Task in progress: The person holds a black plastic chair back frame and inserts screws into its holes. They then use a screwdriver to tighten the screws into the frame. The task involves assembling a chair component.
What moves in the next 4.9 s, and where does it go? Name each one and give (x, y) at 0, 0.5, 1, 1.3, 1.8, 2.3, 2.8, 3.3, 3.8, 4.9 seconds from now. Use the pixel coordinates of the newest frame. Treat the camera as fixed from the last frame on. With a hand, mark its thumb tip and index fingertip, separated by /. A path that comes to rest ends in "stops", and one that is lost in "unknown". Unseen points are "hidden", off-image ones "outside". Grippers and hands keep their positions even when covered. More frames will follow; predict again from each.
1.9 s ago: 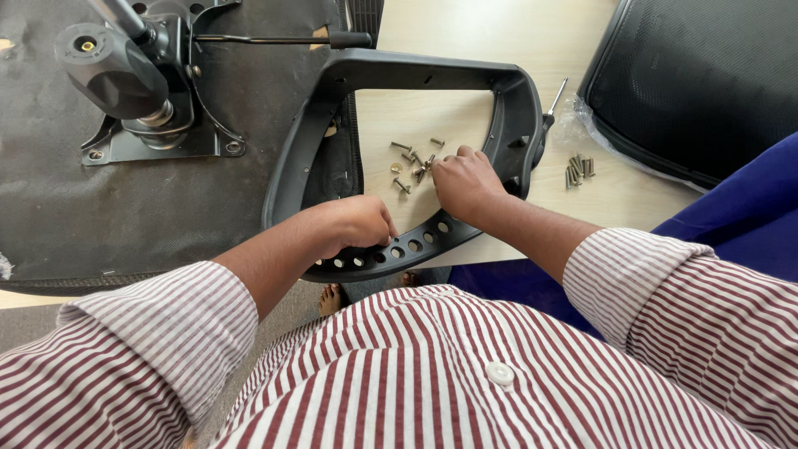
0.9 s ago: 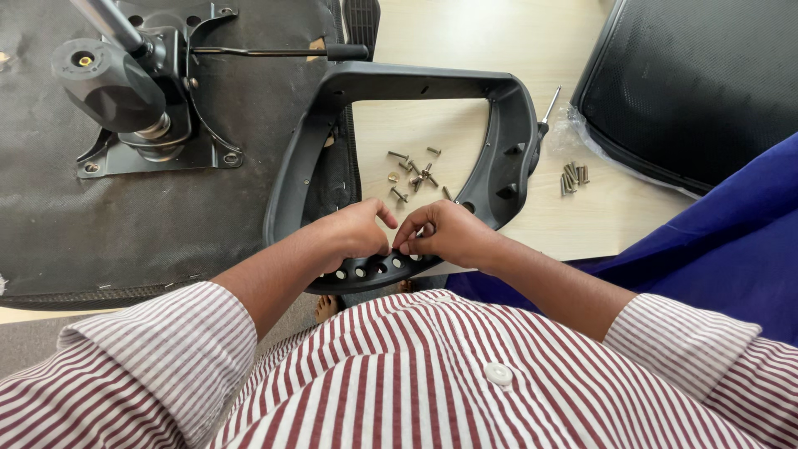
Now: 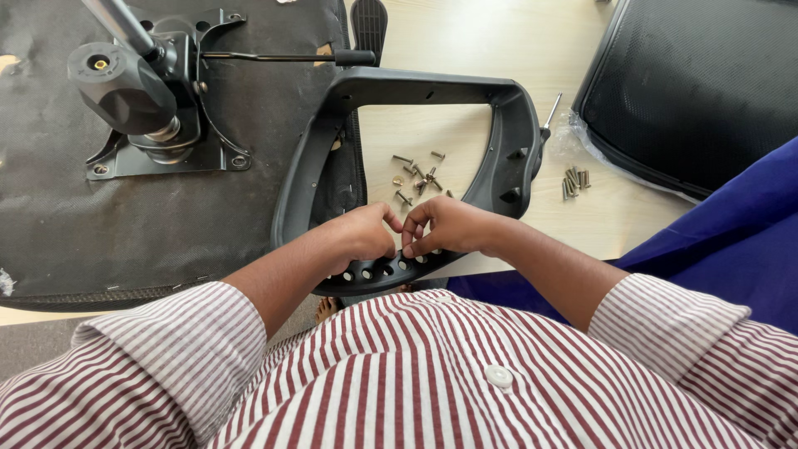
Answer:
black plastic chair frame: (495, 182) (496, 183) (498, 184) (498, 185) (498, 183) (500, 183) (500, 184) (512, 173) (498, 167) (491, 167)
small metal screw: (401, 253) (402, 252) (401, 254) (399, 255) (403, 252) (404, 246) (405, 241) stops
left hand: (392, 257)/(397, 231) (392, 258)/(397, 232) (393, 256)/(396, 229) (393, 258)/(395, 232) (400, 257)/(395, 253) (401, 260)/(399, 258) (399, 256)/(401, 256) (436, 187)/(429, 180) (489, 111)/(486, 116) (504, 86)/(502, 82)
right hand: (409, 259)/(411, 252) (409, 260)/(410, 254) (409, 258)/(406, 249) (408, 258)/(406, 252) (427, 230)/(424, 226) (502, 235)/(499, 229) (511, 209)/(536, 202) (515, 174)/(512, 192) (508, 171)/(500, 179) (501, 168)/(496, 183)

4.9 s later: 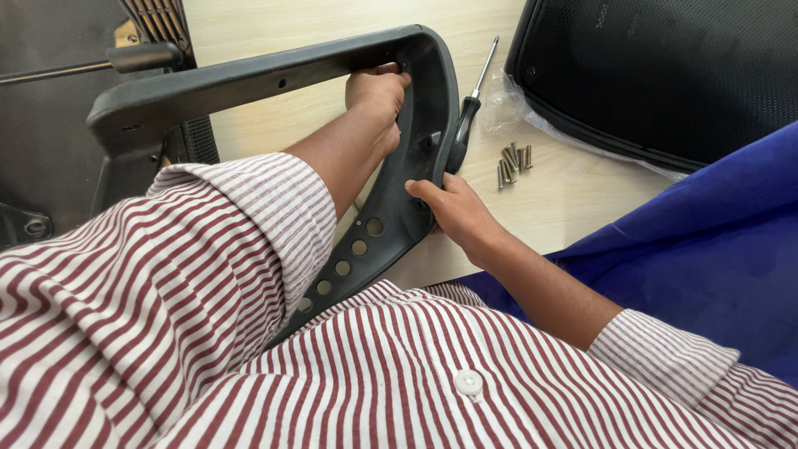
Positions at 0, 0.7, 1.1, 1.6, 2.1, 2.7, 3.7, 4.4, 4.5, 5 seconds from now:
black-handled screwdriver: (471, 105) (471, 105) (471, 105) (471, 105) (471, 105) (461, 117) (465, 58) (452, 28) (453, 26) (450, 16)
left hand: (410, 74)/(406, 69) (407, 72)/(405, 67) (395, 79)/(402, 84) (382, 135)/(383, 143) (392, 149)/(391, 152) (384, 146)/(385, 132) (246, 94)/(263, 76) (250, 97)/(264, 79) (251, 96)/(263, 80) (346, 115)/(352, 101)
right hand: (410, 185)/(411, 199) (413, 180)/(413, 195) (415, 179)/(414, 195) (419, 180)/(414, 194) (430, 165)/(419, 192) (441, 154)/(475, 146) (505, 59)/(491, 30) outside outside outside

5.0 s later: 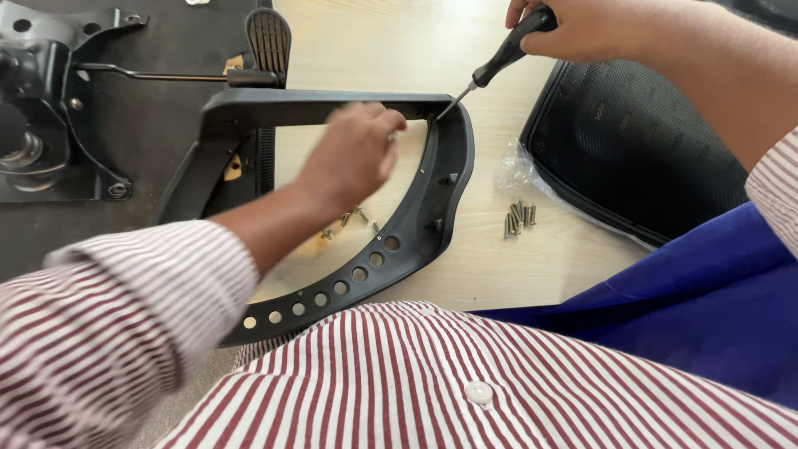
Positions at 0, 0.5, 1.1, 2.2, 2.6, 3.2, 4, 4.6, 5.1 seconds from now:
black plastic chair frame: (421, 206) (413, 210) (413, 208) (412, 207) (412, 208) (411, 213) (405, 209) stops
black-handled screwdriver: (486, 74) (484, 74) (487, 72) hidden hidden hidden (467, 61) (471, 67) (470, 69)
left hand: (386, 141)/(394, 130) (418, 140)/(414, 141) (422, 136)/(418, 140) (422, 131)/(417, 135) (419, 130)/(415, 135) (416, 132)/(412, 138) (408, 133)/(406, 140) stops

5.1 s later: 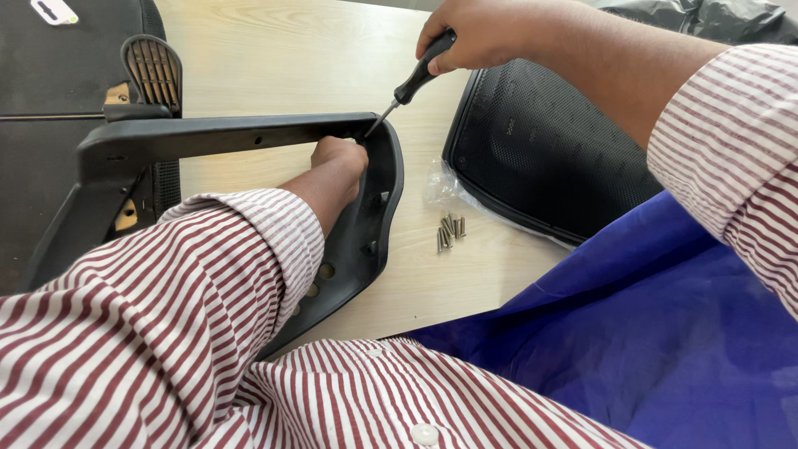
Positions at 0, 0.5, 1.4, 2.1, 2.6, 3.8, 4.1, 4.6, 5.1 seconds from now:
black plastic chair frame: (357, 232) (356, 232) (356, 228) (378, 230) stops
black-handled screwdriver: (408, 90) (406, 95) (394, 93) (439, 123) (463, 183) (440, 183) (440, 182) (442, 183) (436, 175)
left hand: (351, 152)/(350, 161) (350, 153)/(351, 163) (354, 156)/(355, 160) (363, 181)/(348, 176) (361, 205)/(353, 204) (372, 198)/(364, 207) stops
right hand: (431, 71)/(429, 51) (419, 47)/(449, 74) (404, 38)/(425, 57) (466, 91)/(471, 116) (500, 166)/(494, 182) (460, 181)/(462, 164) (464, 181)/(464, 167) (463, 183)/(464, 167) (459, 170)/(453, 144)

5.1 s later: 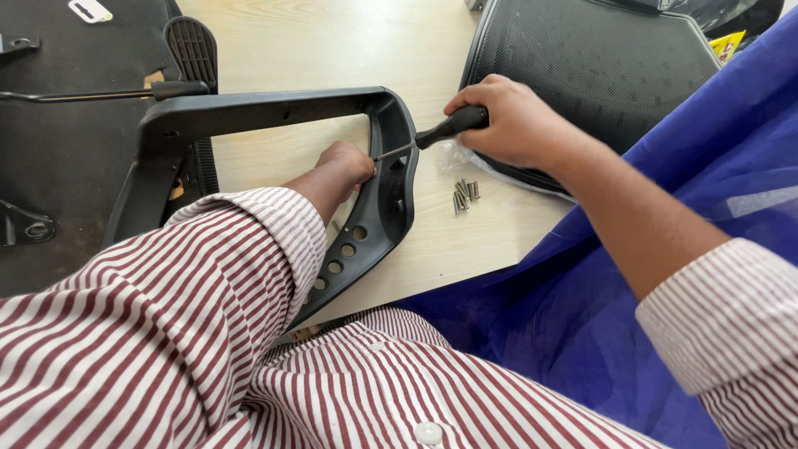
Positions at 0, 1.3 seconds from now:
black-handled screwdriver: (430, 136) (418, 123)
right hand: (452, 130)/(446, 105) (435, 109)/(438, 84)

